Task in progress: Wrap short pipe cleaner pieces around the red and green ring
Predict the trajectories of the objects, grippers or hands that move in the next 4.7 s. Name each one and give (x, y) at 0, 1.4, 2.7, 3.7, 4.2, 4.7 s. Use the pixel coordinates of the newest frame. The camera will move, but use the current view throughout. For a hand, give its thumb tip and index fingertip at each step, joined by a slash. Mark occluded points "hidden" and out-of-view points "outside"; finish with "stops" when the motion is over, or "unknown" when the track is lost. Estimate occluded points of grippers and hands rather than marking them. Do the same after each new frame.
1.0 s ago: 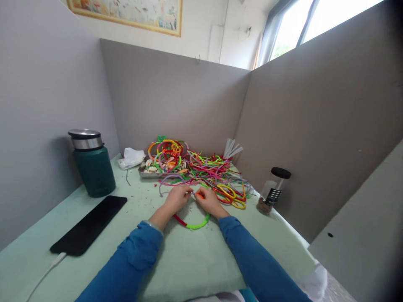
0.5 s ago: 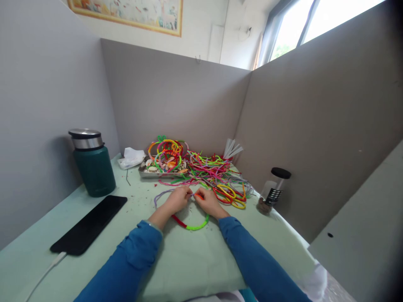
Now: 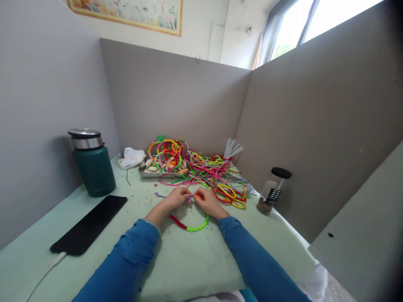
light purple pipe cleaner: (165, 197) (164, 202) (172, 210) (183, 199) (182, 182) (177, 182)
left hand: (190, 196)/(191, 201) (190, 197)/(191, 201) (194, 197)/(192, 199) (193, 188)/(189, 199) (192, 186)/(191, 190) (193, 195)/(194, 195)

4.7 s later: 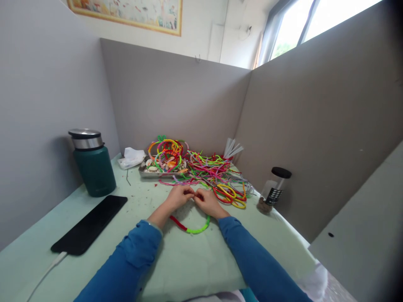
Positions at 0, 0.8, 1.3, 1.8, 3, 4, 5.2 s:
light purple pipe cleaner: (178, 182) (179, 181) (179, 183) (172, 187) (178, 203) (188, 203) (186, 200)
left hand: (193, 195)/(194, 195) (190, 196)/(195, 193) (191, 196)/(195, 195) (191, 196)/(193, 198) (193, 197)/(191, 202) stops

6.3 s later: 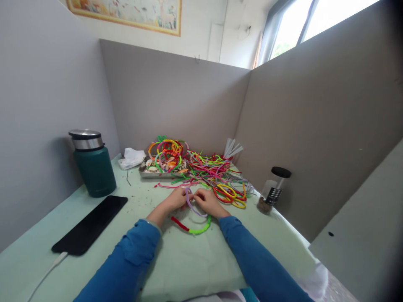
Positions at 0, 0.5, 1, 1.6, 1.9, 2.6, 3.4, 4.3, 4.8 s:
light purple pipe cleaner: (190, 205) (191, 193) (192, 198) (193, 195) (194, 195) (190, 180) stops
left hand: (194, 196)/(191, 202) (192, 197)/(189, 202) (191, 193)/(190, 198) (191, 195)/(193, 196) (190, 195)/(192, 194) (191, 196)/(193, 197) stops

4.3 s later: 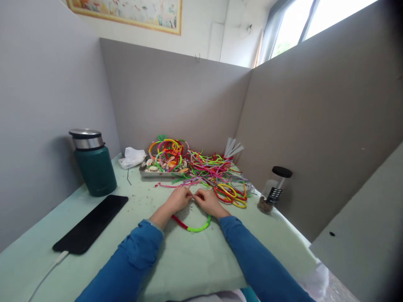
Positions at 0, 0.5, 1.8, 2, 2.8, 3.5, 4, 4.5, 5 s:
light purple pipe cleaner: (191, 180) (191, 180) (191, 181) (191, 181) (189, 181) (189, 181) (187, 182) (188, 204) (188, 205)

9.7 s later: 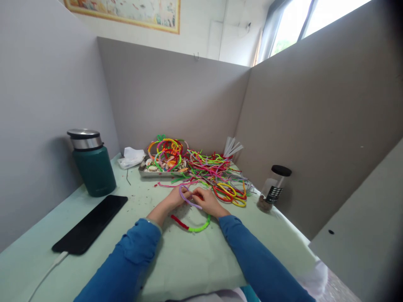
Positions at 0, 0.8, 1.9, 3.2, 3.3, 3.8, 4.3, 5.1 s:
light purple pipe cleaner: (185, 199) (188, 202) (185, 180) (183, 179) (182, 179) (182, 179) (178, 181) (186, 202)

